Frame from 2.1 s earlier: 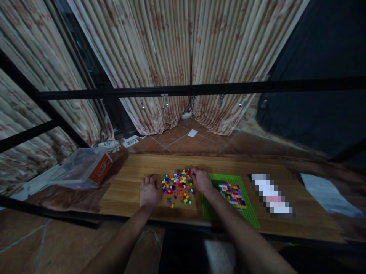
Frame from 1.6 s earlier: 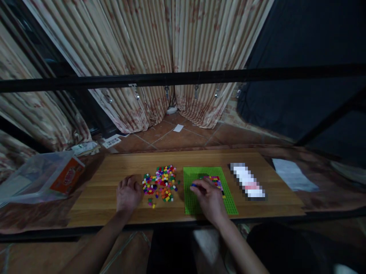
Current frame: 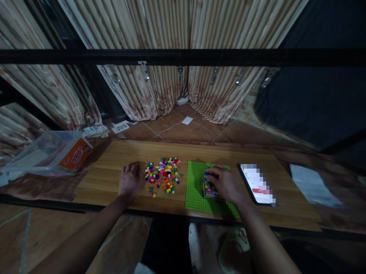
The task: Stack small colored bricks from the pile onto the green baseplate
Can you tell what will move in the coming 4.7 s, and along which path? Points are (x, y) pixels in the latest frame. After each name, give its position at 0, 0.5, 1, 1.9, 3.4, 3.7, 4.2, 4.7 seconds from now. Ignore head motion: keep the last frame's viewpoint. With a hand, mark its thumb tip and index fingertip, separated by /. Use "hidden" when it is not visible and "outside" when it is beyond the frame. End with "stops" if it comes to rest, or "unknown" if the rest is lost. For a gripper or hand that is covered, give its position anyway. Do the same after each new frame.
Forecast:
small dark brick: hidden hidden hidden (171, 165) (209, 174) (208, 173) (210, 174) (207, 172)
right hand: (208, 175)/(204, 173) (206, 176)/(203, 174) (203, 174)/(199, 171) (172, 176)/(166, 175) (211, 177)/(206, 173) (211, 177)/(204, 173) (213, 173)/(209, 169) (208, 171)/(205, 174)

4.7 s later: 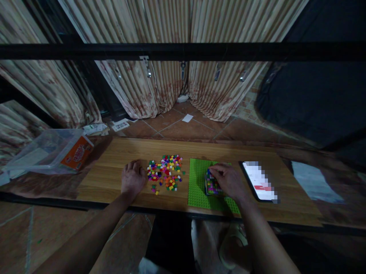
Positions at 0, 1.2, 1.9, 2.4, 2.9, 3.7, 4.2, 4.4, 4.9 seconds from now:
small dark green brick: hidden (160, 174) (167, 171) (211, 173) (211, 171) (213, 171) (211, 171) (211, 170) hidden
right hand: (211, 169)/(208, 171) (163, 174)/(157, 175) (168, 175)/(166, 173) (213, 176)/(212, 173) (212, 175)/(209, 170) (216, 169)/(212, 171) (213, 170)/(211, 171) (213, 170)/(210, 171) (230, 166)/(226, 166)

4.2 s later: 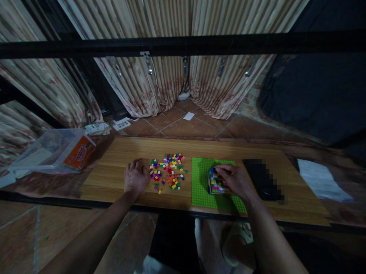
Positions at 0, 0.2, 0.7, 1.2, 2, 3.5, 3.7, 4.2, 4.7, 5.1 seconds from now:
small pink brick: hidden hidden hidden (163, 181) (169, 172) (219, 167) (219, 168) (218, 168) hidden hidden
right hand: (216, 168)/(214, 170) (216, 168)/(213, 170) (234, 165)/(230, 165) (164, 182)/(161, 182) (171, 172)/(169, 170) (222, 166)/(217, 169) (221, 167)/(217, 169) (220, 168)/(215, 170) (205, 174)/(199, 172) (180, 189)/(176, 182)

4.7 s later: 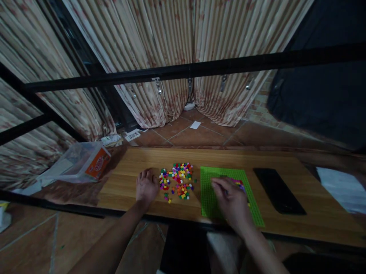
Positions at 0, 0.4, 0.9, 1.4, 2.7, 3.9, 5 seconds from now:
right hand: (214, 184)/(208, 182) (189, 199)/(185, 192) (185, 167)/(184, 162) (176, 175)/(176, 169) (182, 175)/(176, 172) (189, 185)/(182, 181) (193, 183)/(188, 176)

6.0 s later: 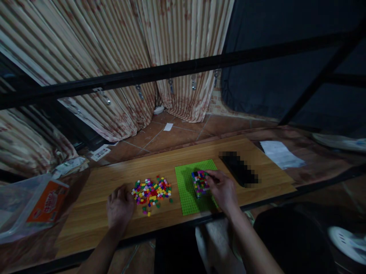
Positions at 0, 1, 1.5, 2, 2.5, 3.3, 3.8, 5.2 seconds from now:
small red brick: (206, 174) (200, 171) (199, 171) (199, 171) hidden hidden hidden hidden
small colored brick: hidden hidden hidden hidden hidden (182, 193) (202, 174) (201, 174)
right hand: (207, 176)/(203, 173) (201, 174)/(200, 171) (198, 175)/(198, 169) (198, 176)/(198, 169) (181, 199)/(177, 199) (186, 196)/(181, 194) (205, 174)/(202, 173) (201, 176)/(202, 168)

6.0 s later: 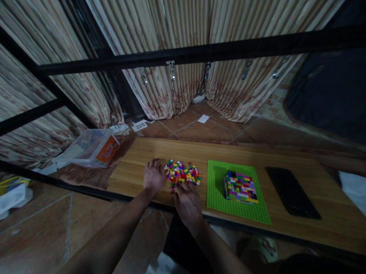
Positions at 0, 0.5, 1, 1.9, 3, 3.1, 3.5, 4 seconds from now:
small yellow brick: (172, 192) (211, 179) (243, 173) (237, 172) hidden hidden hidden hidden
right hand: (175, 191)/(173, 193) (215, 181)/(209, 180) (245, 171)/(240, 174) (241, 172)/(235, 173) (249, 166)/(245, 166) (243, 166)/(238, 165) (200, 176)/(195, 175) (195, 175)/(192, 176)

